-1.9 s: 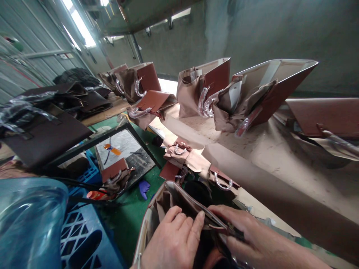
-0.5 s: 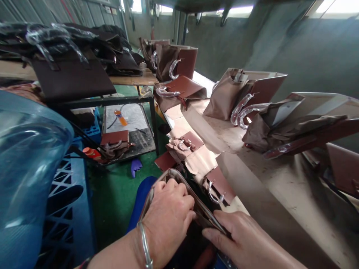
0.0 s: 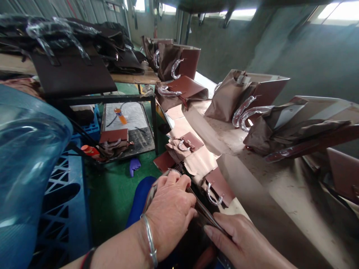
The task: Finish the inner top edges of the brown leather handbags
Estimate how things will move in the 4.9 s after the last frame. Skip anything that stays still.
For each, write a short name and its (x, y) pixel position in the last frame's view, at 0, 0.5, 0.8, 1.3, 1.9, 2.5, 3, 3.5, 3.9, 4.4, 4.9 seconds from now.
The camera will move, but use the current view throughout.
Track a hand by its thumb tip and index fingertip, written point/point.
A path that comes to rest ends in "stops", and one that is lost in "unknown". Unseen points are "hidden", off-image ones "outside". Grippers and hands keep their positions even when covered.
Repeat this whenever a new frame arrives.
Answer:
brown leather handbag with fabric lining: (188, 239) (188, 236) (188, 235) (187, 242) (178, 245) (179, 245) (184, 241) (193, 227) (196, 224) (192, 226) (190, 231)
left hand: (197, 212)/(192, 212) (202, 210)/(196, 212) (201, 209)/(195, 210) (205, 213)/(194, 214) (188, 209)/(181, 208) (189, 197)/(180, 199) (192, 194)/(182, 194) (193, 189)/(186, 189) (196, 188)/(189, 188) (193, 187)/(184, 188) (191, 189)/(182, 191)
right hand: (207, 227)/(216, 243) (209, 225)/(215, 241) (209, 224)/(214, 242) (214, 233)/(220, 248) (206, 223)/(219, 237) (208, 221)/(223, 234) (210, 218)/(226, 230) (218, 211)/(227, 218) (219, 210)/(228, 216) (228, 225)/(230, 219) (216, 214)/(220, 211)

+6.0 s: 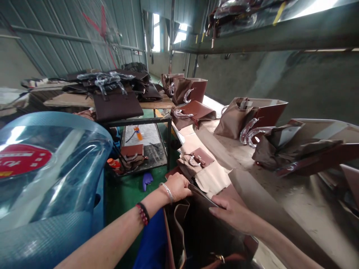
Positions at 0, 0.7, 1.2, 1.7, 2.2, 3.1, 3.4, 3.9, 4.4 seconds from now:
brown leather handbag with fabric lining: (205, 235) (208, 247) (207, 252) (206, 255) (206, 236) (210, 236) (204, 233) (203, 226) (200, 231)
left hand: (191, 193)/(186, 197) (193, 192)/(189, 194) (196, 191)/(190, 192) (196, 192)/(189, 187) (195, 190)/(187, 182) (198, 208)/(188, 210) (196, 202)/(186, 201) (194, 197)/(188, 197) (176, 194)/(178, 188)
right hand: (209, 209)/(214, 215) (210, 209)/(216, 216) (209, 209)/(215, 216) (208, 211)/(215, 217) (210, 212)/(217, 217) (218, 212)/(222, 209) (211, 207)/(213, 202) (214, 188)/(212, 200) (196, 192)/(197, 199)

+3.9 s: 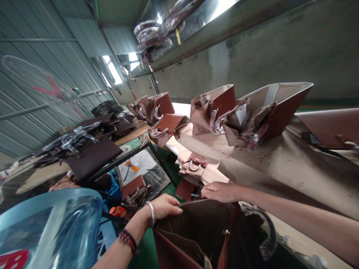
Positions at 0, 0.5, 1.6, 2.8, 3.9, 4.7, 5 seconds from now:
brown leather handbag with fabric lining: (205, 238) (204, 244) (210, 257) outside outside (205, 259) (204, 254)
left hand: (185, 214)/(184, 215) (171, 220)/(170, 212) (179, 218)/(177, 222) (178, 216)/(171, 225) (177, 216)/(170, 225) (177, 213)/(177, 215) (177, 212)/(177, 218)
right hand: (201, 193)/(207, 204) (188, 206)/(195, 211) (191, 209)/(195, 212) (190, 215)/(194, 218) (191, 218)/(197, 222) (201, 197)/(197, 204) (218, 204)/(216, 208)

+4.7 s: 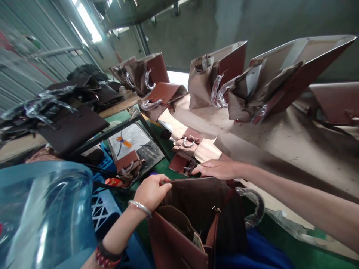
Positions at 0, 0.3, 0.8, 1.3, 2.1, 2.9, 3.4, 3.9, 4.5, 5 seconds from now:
brown leather handbag with fabric lining: (197, 223) (197, 219) (198, 210) (198, 213) (199, 221) (193, 197) (176, 199) (208, 223) (190, 219) (188, 219)
left hand: (171, 185)/(171, 186) (171, 184)/(171, 189) (173, 183)/(172, 189) (173, 185)/(172, 190) (173, 190)/(176, 193) (183, 228)/(152, 198) (150, 230)/(116, 179) (170, 220)/(176, 220) (171, 196)/(178, 190) (175, 194)/(178, 184)
right hand: (197, 170)/(192, 176) (214, 177)/(211, 180) (221, 176)/(224, 183) (226, 173)/(224, 184) (182, 198)/(185, 191) (185, 150)/(195, 160) (190, 161)/(199, 171) (236, 215)/(244, 214) (181, 189)/(188, 192) (179, 182)/(186, 183)

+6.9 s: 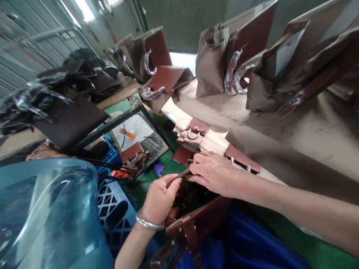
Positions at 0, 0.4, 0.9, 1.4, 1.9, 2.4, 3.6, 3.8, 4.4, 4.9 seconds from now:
brown leather handbag with fabric lining: (196, 208) (194, 206) (196, 208) (197, 205) (201, 203) (200, 201) (199, 200) (200, 201) (201, 206) (198, 211)
left hand: (182, 179)/(185, 175) (183, 182)/(185, 177) (185, 184)/(186, 178) (188, 183)/(188, 178) (203, 178)/(200, 183) (203, 180)/(204, 174) (201, 178)/(202, 174) (203, 178)/(204, 175) (195, 183)/(199, 183) (193, 188)/(196, 182)
right hand: (189, 177)/(196, 176) (192, 171)/(198, 172) (193, 169)/(198, 171) (194, 168)/(199, 172) (199, 168)/(203, 170) (199, 168)/(203, 172) (202, 167)/(206, 172) (202, 167)/(206, 173) (208, 169)/(214, 171) (204, 171)/(209, 169)

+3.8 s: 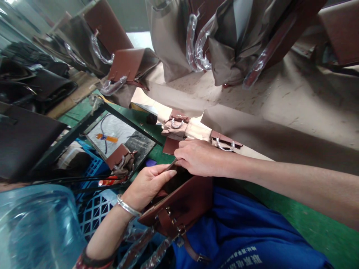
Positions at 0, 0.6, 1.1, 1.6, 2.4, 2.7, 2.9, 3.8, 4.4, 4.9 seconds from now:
brown leather handbag with fabric lining: (178, 196) (179, 201) (177, 207) (176, 205) (177, 213) (182, 211) (185, 215) (180, 235) (173, 239) (168, 234)
left hand: (178, 172)/(182, 167) (169, 180)/(176, 177) (167, 187)/(173, 177) (167, 187)/(174, 179) (172, 179)/(177, 184) (172, 179)/(178, 179) (170, 182)/(177, 183) (152, 207)/(158, 205) (157, 213)/(167, 203) (157, 209)/(165, 204)
right hand: (177, 160)/(183, 164) (183, 161)/(190, 161) (179, 163)/(185, 160) (177, 160)/(186, 157) (176, 170)/(179, 170) (195, 181)/(189, 162) (202, 187)/(197, 179) (200, 223)/(227, 211) (170, 181)/(167, 174) (164, 179)/(170, 174)

